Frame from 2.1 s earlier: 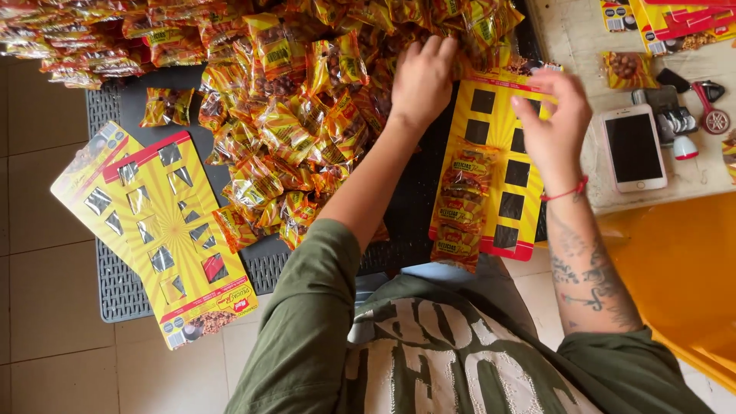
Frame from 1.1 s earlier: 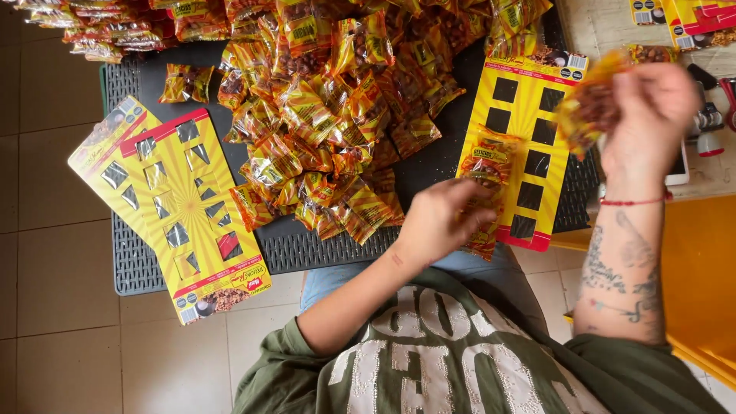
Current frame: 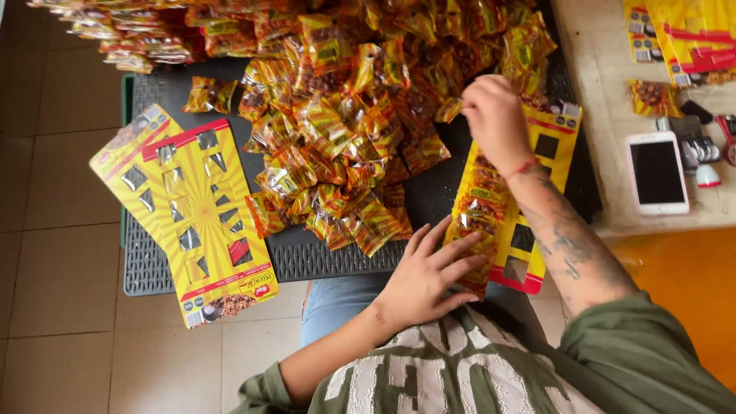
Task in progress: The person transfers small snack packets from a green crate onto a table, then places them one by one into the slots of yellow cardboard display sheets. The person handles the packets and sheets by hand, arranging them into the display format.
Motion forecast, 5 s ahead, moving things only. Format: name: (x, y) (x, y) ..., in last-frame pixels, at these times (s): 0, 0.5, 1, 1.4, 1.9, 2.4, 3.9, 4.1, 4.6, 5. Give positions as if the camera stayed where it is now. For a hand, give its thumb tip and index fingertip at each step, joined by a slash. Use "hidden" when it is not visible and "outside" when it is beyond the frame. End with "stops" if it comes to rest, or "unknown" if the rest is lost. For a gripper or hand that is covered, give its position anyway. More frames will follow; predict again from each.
yellow cardboard display sheet: (517, 195) (515, 190) (517, 184) (516, 183) (504, 155) stops
small yellow-orange snack packet: (451, 109) (489, 164) (502, 126) (497, 105) stops
small yellow-orange snack packet: hidden hidden hidden hidden (573, 41) hidden (506, 234) (505, 237) (508, 240) (510, 242)
small yellow-orange snack packet: hidden hidden hidden hidden hidden hidden hidden (378, 50) (487, 182) (488, 211)
left hand: (479, 294)/(484, 253) (477, 193)/(459, 169) (486, 297)/(488, 258) (471, 277)/(498, 258) (460, 244)/(482, 223) (455, 243)/(456, 210) (438, 122)/(449, 84) (378, 62)/(364, 35) (467, 182)/(481, 179) (487, 208)/(478, 196)
right hand: (467, 102)/(466, 107) (525, 154)/(545, 145) (512, 108)/(513, 98) (488, 107)/(514, 75) (555, 44)/(583, 11) outside (513, 234)/(513, 230) (526, 230)/(523, 230) (481, 201)/(491, 180) (564, 193)/(559, 190)

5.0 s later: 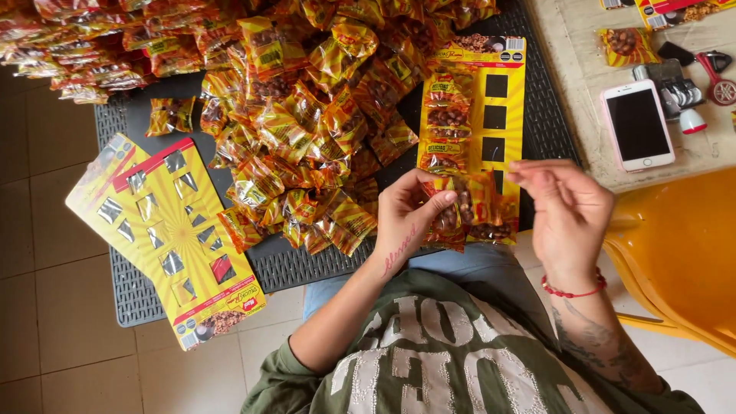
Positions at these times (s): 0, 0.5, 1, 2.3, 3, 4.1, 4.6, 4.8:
small yellow-orange snack packet: (462, 200) (496, 224) (491, 188) (491, 200) stops
small yellow-orange snack packet: hidden hidden hidden hidden (337, 35) (315, 143) (485, 154) (512, 133)
left hand: (460, 198)/(451, 186) (489, 218)/(492, 180) (461, 121)/(475, 106) (482, 135)/(487, 125) (339, 52)/(334, 52) (299, 120)/(278, 129) (484, 158)/(476, 135) (507, 114)/(507, 91)
right hand: (535, 173)/(528, 170) (495, 232)/(505, 216) (494, 183)/(501, 187) (513, 146)/(521, 143) (476, 160)/(476, 153) (366, 128)/(357, 74) (478, 171)/(482, 160) (517, 112)/(529, 108)

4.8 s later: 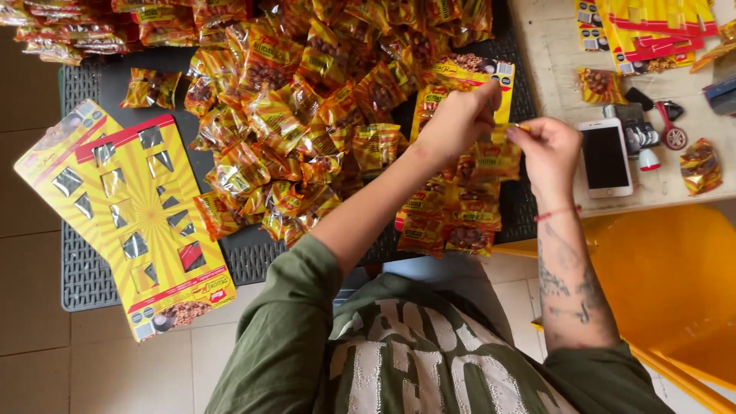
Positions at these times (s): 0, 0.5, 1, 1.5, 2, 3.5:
yellow cardboard display sheet: (460, 152) (460, 152) (460, 152) (460, 152) (460, 152) (566, 80)
small yellow-orange snack packet: (433, 130) (433, 130) (433, 130) hidden hidden (509, 85)
small yellow-orange snack packet: (435, 101) (435, 101) (435, 101) (435, 101) hidden (530, 21)
small yellow-orange snack packet: (470, 237) (470, 237) (470, 237) (470, 237) (470, 237) (536, 226)
small yellow-orange snack packet: (475, 209) (475, 209) (475, 209) (475, 209) (475, 209) (550, 171)
small yellow-orange snack packet: (478, 186) (478, 186) (478, 186) (478, 186) (478, 186) (571, 123)
small yellow-orange snack packet: (495, 149) (484, 137) (485, 141) (485, 141) (485, 141) (589, 76)
small yellow-orange snack packet: hidden hidden (323, 38) (455, 139) (490, 118) (615, 31)
left hand: (491, 131)/(494, 109) (429, 76)/(437, 57) (310, 46)/(318, 30) (438, 136)/(440, 134) (484, 105)/(487, 104) (425, 199)/(425, 152)
right hand: (501, 130)/(511, 128) (462, 150)/(468, 120) (412, 160)/(417, 140) (448, 159)/(461, 140) (501, 103)/(509, 100) (562, 163)/(588, 117)

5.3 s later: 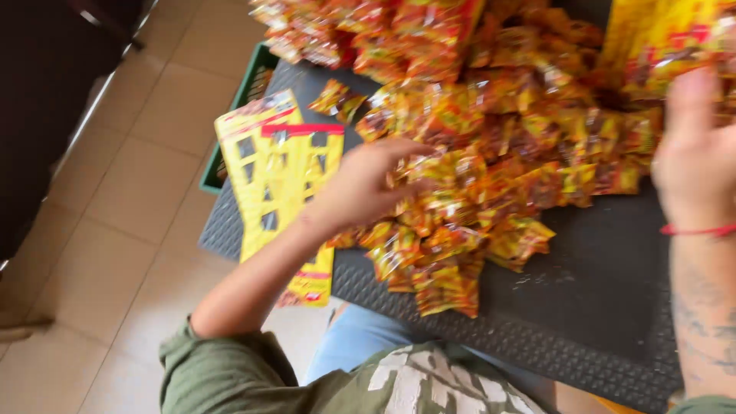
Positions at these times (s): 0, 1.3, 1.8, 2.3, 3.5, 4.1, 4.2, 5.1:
yellow cardboard display sheet: (297, 207) (307, 121) (462, 221) (597, 309) (638, 310) (638, 310) (628, 292) (623, 287)
yellow cardboard display sheet: (247, 167) (288, 181) (285, 169) (297, 179) stops
small yellow-orange snack packet: hidden hidden hidden hidden (536, 319) (570, 383) (590, 373) (538, 339)
left hand: (433, 185)/(436, 154) (302, 276)/(287, 241) (304, 255)/(288, 243) (521, 266)/(541, 228) (510, 348)/(475, 335) (556, 355)/(555, 339) (547, 348)/(559, 321) (539, 304)/(534, 297)
right hand: (702, 74)/(719, 48) (363, 103)/(377, 140) unknown

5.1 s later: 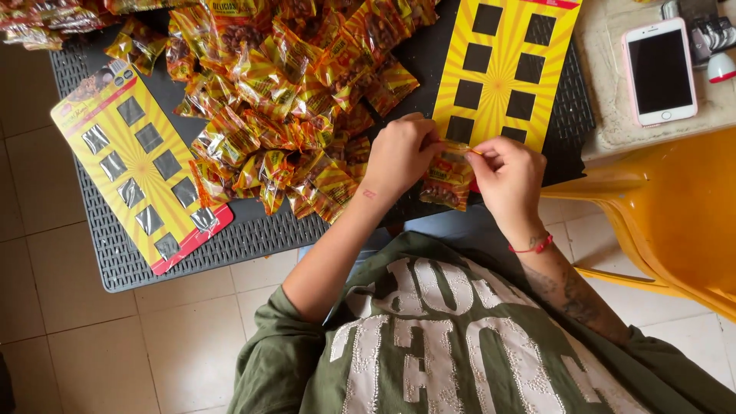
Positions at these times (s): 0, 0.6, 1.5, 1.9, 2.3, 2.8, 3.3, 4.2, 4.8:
yellow cardboard display sheet: (498, 80) (499, 80) (466, 68) stops
small yellow-orange snack packet: (449, 176) (459, 189) (451, 192) stops
small yellow-orange snack packet: hidden hidden (443, 128) (459, 158) (452, 167) (435, 142) (443, 143) (447, 157) (447, 157)
small yellow-orange snack packet: hidden hidden hidden hidden hidden hidden (396, 60) (446, 159) (441, 100)
left hand: (442, 146)/(434, 142) (444, 162)/(428, 108) (414, 151)/(442, 128) (441, 166)/(436, 167) (459, 173)/(451, 168) (400, 104)/(404, 72) (382, 78)/(383, 49) (435, 141)/(441, 138) (390, 70)/(412, 38)
right hand: (469, 153)/(475, 151) (557, 50)/(605, 37) (445, 155)/(451, 126) (471, 170)/(491, 141) (463, 173)/(466, 151) (438, 120)/(438, 120) (434, 134)/(436, 119) (470, 162)/(474, 136) (456, 74)/(458, 68)

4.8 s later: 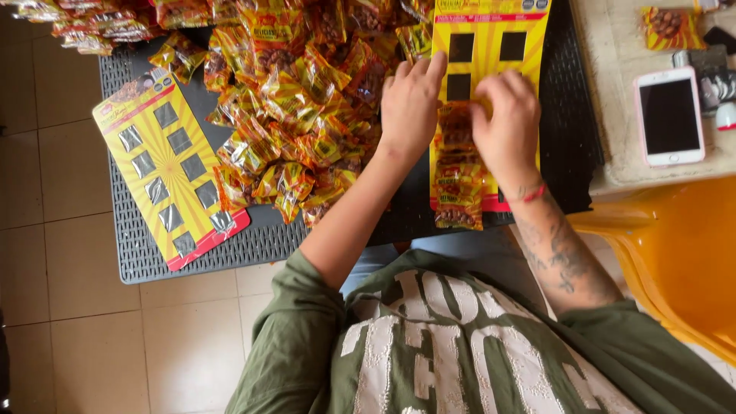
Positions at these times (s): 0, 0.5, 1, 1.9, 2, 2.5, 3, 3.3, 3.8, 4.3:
small yellow-orange snack packet: (457, 127) (457, 139) (458, 151) stops
small yellow-orange snack packet: hidden (441, 112) (457, 124) (453, 95) (453, 99) hidden hidden hidden (462, 109) (462, 109)
small yellow-orange snack packet: hidden hidden hidden hidden hidden (455, 92) (516, 73) (470, 99) (462, 60) (466, 67)
left hand: (411, 95)/(434, 68) (434, 121)/(435, 86) (448, 150)/(442, 125) (383, 80)/(384, 39) (366, 81)/(372, 37) (452, 109)/(444, 78) (495, 107)/(482, 68) (456, 93)/(463, 94) (450, 35)/(437, 13) (459, 38)/(444, 1)
right hand: (472, 104)/(475, 99) (443, 127)/(445, 100) (464, 143)/(469, 135) (443, 100)/(446, 86) (442, 101)/(446, 83) (458, 86)/(461, 65) (514, 66)/(536, 54) (488, 102)/(518, 71) (477, 36)/(502, 22) (477, 36)/(509, 24)

